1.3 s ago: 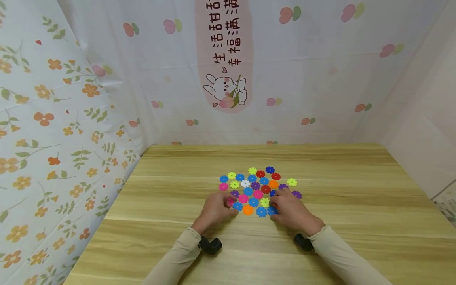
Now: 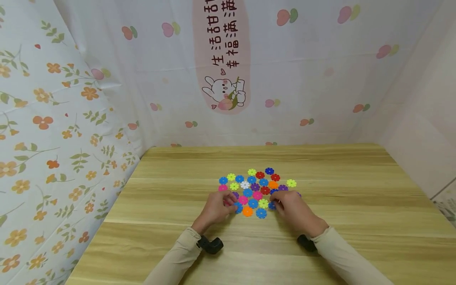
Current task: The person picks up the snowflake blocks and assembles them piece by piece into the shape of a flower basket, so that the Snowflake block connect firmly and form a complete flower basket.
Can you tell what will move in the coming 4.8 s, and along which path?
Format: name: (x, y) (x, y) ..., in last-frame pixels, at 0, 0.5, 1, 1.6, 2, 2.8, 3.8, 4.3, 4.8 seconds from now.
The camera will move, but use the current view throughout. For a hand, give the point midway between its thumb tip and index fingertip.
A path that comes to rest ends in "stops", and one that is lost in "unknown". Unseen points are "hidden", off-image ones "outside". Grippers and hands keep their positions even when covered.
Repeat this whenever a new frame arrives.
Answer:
light blue snowflake block: (239, 207) (247, 205) (254, 205) (254, 204) (256, 205) (259, 210) (253, 206) (254, 207) (256, 208)
light blue snowflake block: (272, 206) (264, 201) (261, 199) (262, 200) (262, 201) (261, 201) (251, 199) stops
left hand: (240, 207) (249, 203) (255, 203) (255, 201) (257, 203) (260, 206) (255, 201) stops
right hand: (274, 205) (268, 202) (265, 199) (266, 200) (266, 201) (265, 199) (268, 204) (263, 199) (263, 201)

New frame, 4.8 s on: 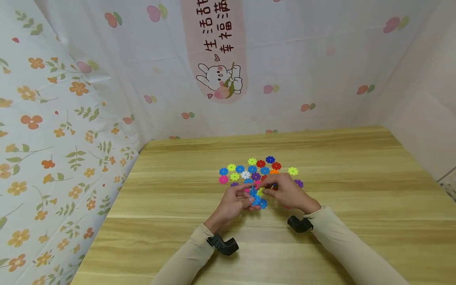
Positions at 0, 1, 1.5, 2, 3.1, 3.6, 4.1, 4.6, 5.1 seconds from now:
orange snowflake block: hidden hidden hidden hidden (273, 190) (268, 190) (265, 192) (264, 194) (262, 196)
right hand: (263, 192) (266, 187) (267, 188) (263, 191) (278, 192) (271, 190) (268, 191) (266, 193) (266, 196)

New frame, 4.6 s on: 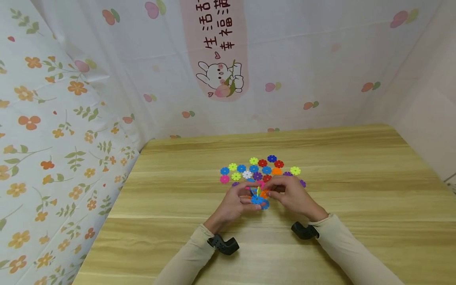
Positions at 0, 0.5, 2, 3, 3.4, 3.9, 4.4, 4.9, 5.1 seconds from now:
light blue snowflake block: (252, 193) (253, 195) (251, 197) (252, 197) (251, 196) (243, 194) stops
neon yellow snowflake block: (258, 191) (259, 192) (255, 192) (255, 194) (255, 192) (243, 189) stops
orange snowflake block: (265, 195) (264, 196) (261, 191) (262, 192) (262, 191) (248, 185) stops
pink snowflake block: hidden hidden (273, 195) (267, 196) (265, 195) (255, 187) (254, 188) (256, 189) (257, 190)
right hand: (267, 194) (267, 197) (277, 197) (270, 198) (268, 196) (265, 207) (262, 204) (264, 204) (267, 207)

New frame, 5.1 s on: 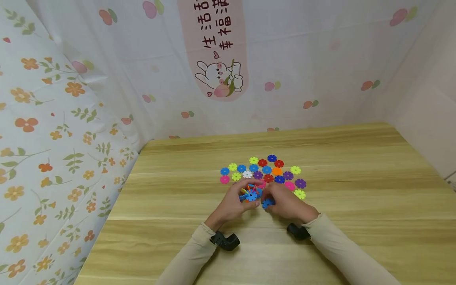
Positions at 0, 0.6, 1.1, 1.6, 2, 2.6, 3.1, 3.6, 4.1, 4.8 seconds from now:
pink snowflake block: (258, 191) (257, 188) (259, 189) (259, 189) (259, 190) (260, 190) (258, 190) (248, 183) (247, 184) (253, 185)
light blue snowflake block: (267, 203) (264, 191) (266, 192) (267, 193) (266, 192) (267, 193) (265, 194) (255, 185) (253, 185) (260, 184)
right hand: (268, 207) (267, 193) (267, 195) (266, 197) (267, 196) (268, 197) (265, 196) (260, 193) (265, 194) (267, 191)

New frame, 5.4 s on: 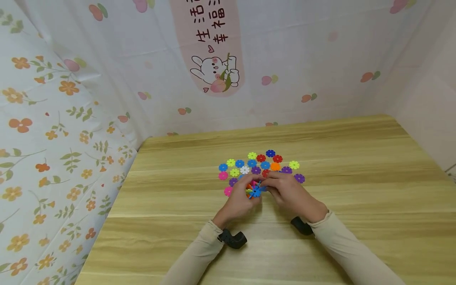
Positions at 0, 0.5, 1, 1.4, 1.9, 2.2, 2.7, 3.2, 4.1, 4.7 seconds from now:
light blue snowflake block: (256, 192) (253, 189) (257, 190) (259, 190) (256, 188) (260, 190) stops
neon yellow snowflake block: (249, 192) (246, 189) (248, 190) (251, 190) (247, 191) (252, 194) (252, 196) (254, 198) (259, 196) (257, 197)
neon yellow snowflake block: (300, 188) (300, 188) (300, 188) (300, 188) (300, 188) (298, 186) (299, 185) (288, 189) (273, 188) (272, 189)
left hand: (265, 188) (264, 186) (267, 187) (270, 188) (262, 185) (266, 188) (269, 190) (271, 195) (275, 190) (273, 191)
right hand: (267, 188) (264, 188) (264, 187) (269, 189) (298, 184) (300, 188) (301, 189) (291, 190) (277, 192) (293, 185)

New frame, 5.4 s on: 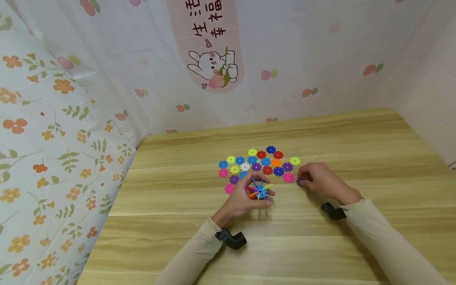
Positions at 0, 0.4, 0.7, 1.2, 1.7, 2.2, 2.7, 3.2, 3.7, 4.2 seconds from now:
light blue snowflake block: (261, 192) (260, 188) (260, 186) (261, 188) (262, 188) (270, 175) (269, 174) (263, 194) (262, 192) (259, 189)
neon yellow snowflake block: hidden hidden hidden hidden hidden (269, 185) (268, 177) (267, 200) (267, 202) (264, 197)
orange snowflake block: (252, 196) (253, 193) (253, 192) (253, 193) (255, 193) (262, 182) (262, 174) (260, 200) (259, 203) (256, 199)
pink snowflake block: (251, 190) (250, 187) (250, 186) (251, 188) (253, 187) (260, 175) (256, 171) (253, 196) (253, 199) (251, 196)
light blue snowflake block: (256, 185) (253, 181) (254, 180) (254, 180) (255, 181) (264, 170) hidden hidden hidden hidden
neon yellow snowflake block: (269, 187) (265, 181) (266, 180) (266, 181) (268, 181) (268, 181) (267, 182) (266, 183) (263, 184) (261, 181)
purple snowflake block: (303, 182) (280, 186) (269, 187) (269, 189) (270, 189) (271, 189) (271, 188) (272, 188) (269, 187) (269, 184)
left hand: (272, 192) (269, 186) (268, 183) (270, 184) (272, 184) (260, 170) (258, 167) (270, 182) (270, 186) (269, 182)
right hand: (303, 182) (285, 187) (274, 187) (272, 190) (271, 190) (279, 181) (281, 177) (278, 182) (290, 177) (287, 182)

